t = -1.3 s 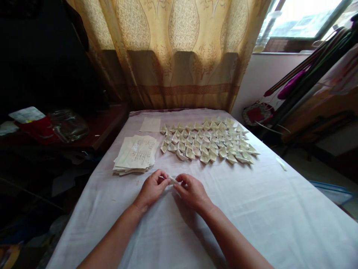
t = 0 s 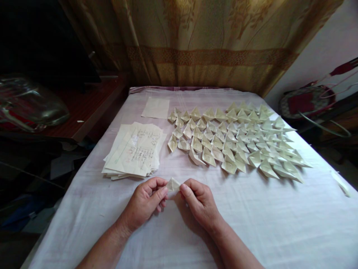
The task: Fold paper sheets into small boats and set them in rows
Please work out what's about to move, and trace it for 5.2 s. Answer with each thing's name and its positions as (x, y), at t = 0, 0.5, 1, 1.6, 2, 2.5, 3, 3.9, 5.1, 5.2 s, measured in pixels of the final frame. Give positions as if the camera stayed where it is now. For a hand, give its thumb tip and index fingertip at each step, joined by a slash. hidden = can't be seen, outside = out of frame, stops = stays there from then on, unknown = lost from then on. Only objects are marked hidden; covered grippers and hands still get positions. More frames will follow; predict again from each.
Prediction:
folded paper boat: (173, 186) (174, 188) (171, 188) (175, 187) (178, 186) (176, 187) (171, 189) (173, 194) stops
left hand: (172, 190)/(170, 188) (170, 189)/(171, 180) (169, 187)/(170, 185) (172, 194)/(174, 188) (174, 198)/(177, 190) (172, 195)/(175, 183) (166, 193)/(172, 188) (164, 199)/(174, 197) (170, 198)/(169, 195) (170, 198)/(168, 196)
right hand: (182, 185)/(184, 200) (178, 193)/(173, 189) (176, 194)/(172, 194) (180, 189)/(178, 179) (179, 191)/(177, 178) (178, 192)/(172, 181) (178, 194)/(170, 185) (182, 198)/(174, 199) (180, 195)/(172, 194) (180, 195)/(173, 193)

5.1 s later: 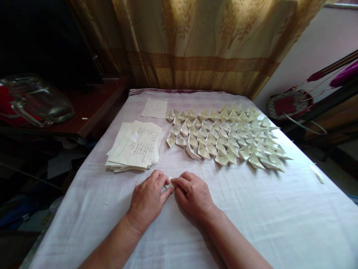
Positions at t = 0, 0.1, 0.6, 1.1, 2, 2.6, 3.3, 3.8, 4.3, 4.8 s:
folded paper boat: (170, 183) (170, 184) (172, 183) (169, 182) (169, 182) (174, 186) (178, 188) (176, 191) (178, 196) (174, 189)
left hand: (169, 188)/(168, 185) (169, 188)/(167, 186) (169, 187)/(168, 186) (168, 186)/(169, 183) (165, 184)/(166, 181) (172, 190)/(172, 186) (179, 196)/(179, 198) (177, 195)/(178, 199) (177, 193)/(177, 205) (170, 186)/(172, 195)
right hand: (178, 185)/(171, 184) (178, 185)/(171, 183) (178, 187)/(171, 180) (178, 187)/(173, 185) (172, 186)/(172, 185) (176, 189)/(178, 193) (182, 187)/(181, 194) (184, 186)/(182, 196) (181, 187)/(181, 196) (181, 188)/(180, 192)

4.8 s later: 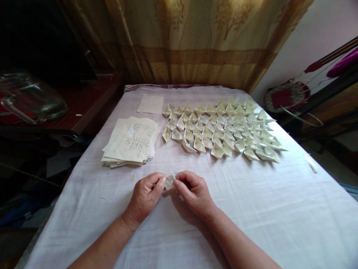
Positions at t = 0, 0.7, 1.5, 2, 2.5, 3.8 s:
left hand: (165, 178)/(168, 187) (170, 183)/(172, 185) (165, 176)/(165, 178) (161, 181)/(168, 180) (172, 187)/(172, 188) (168, 180)/(167, 181)
right hand: (176, 181)/(175, 185) (173, 183)/(175, 189) (181, 175)/(181, 181) (186, 174)/(184, 179) (185, 188)/(175, 178) (174, 180)/(179, 184)

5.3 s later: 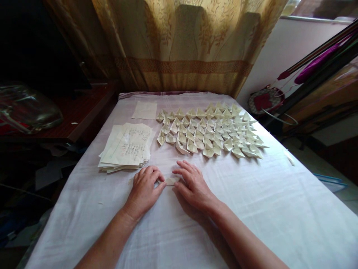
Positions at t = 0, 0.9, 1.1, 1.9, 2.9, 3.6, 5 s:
folded paper boat: (171, 182) (166, 180) (166, 180) (169, 167) (166, 174) (166, 170) (169, 167)
left hand: (163, 182)/(163, 182) (154, 178)/(156, 179) (155, 178)/(155, 180) (168, 167)/(168, 168) (166, 174)/(165, 180) (167, 173)/(168, 176) (163, 166)/(165, 166)
right hand: (177, 185)/(172, 173) (176, 200)/(173, 180) (176, 200)/(173, 180) (174, 165)/(172, 169) (172, 173)/(172, 178) (173, 169)/(172, 175) (176, 168)/(172, 165)

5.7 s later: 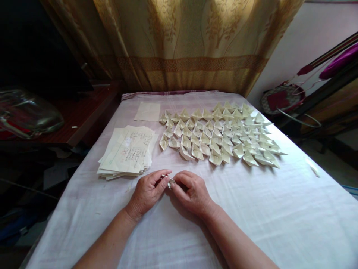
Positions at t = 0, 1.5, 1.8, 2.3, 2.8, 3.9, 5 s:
left hand: (168, 178)/(172, 173) (164, 185)/(169, 176) (166, 183)/(169, 178) (170, 180)/(170, 178) (164, 180)/(166, 181) (171, 181)/(173, 179) (169, 182)/(168, 187)
right hand: (173, 182)/(173, 189) (174, 180)/(172, 184) (175, 181)/(171, 186) (177, 176)/(174, 181) (174, 181)/(166, 180) (172, 183)/(172, 181) (174, 179)/(176, 182)

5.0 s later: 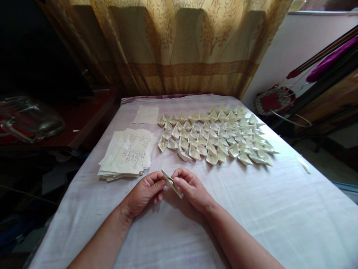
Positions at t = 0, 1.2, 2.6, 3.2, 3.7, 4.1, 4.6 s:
folded paper boat: (171, 183) (171, 176) (170, 177) (166, 178) (165, 177) (200, 167) (237, 164)
left hand: (168, 181)/(167, 186) (162, 174)/(163, 182) (163, 176)/(164, 177) (166, 180)/(164, 176) (165, 176)/(163, 171) (163, 178)/(164, 174) (164, 179)/(164, 176)
right hand: (172, 178)/(174, 181) (179, 176)/(176, 172) (178, 179)/(175, 172) (173, 181)/(173, 184) (176, 183)/(173, 185) (207, 179)/(204, 181) (241, 172)/(240, 173)

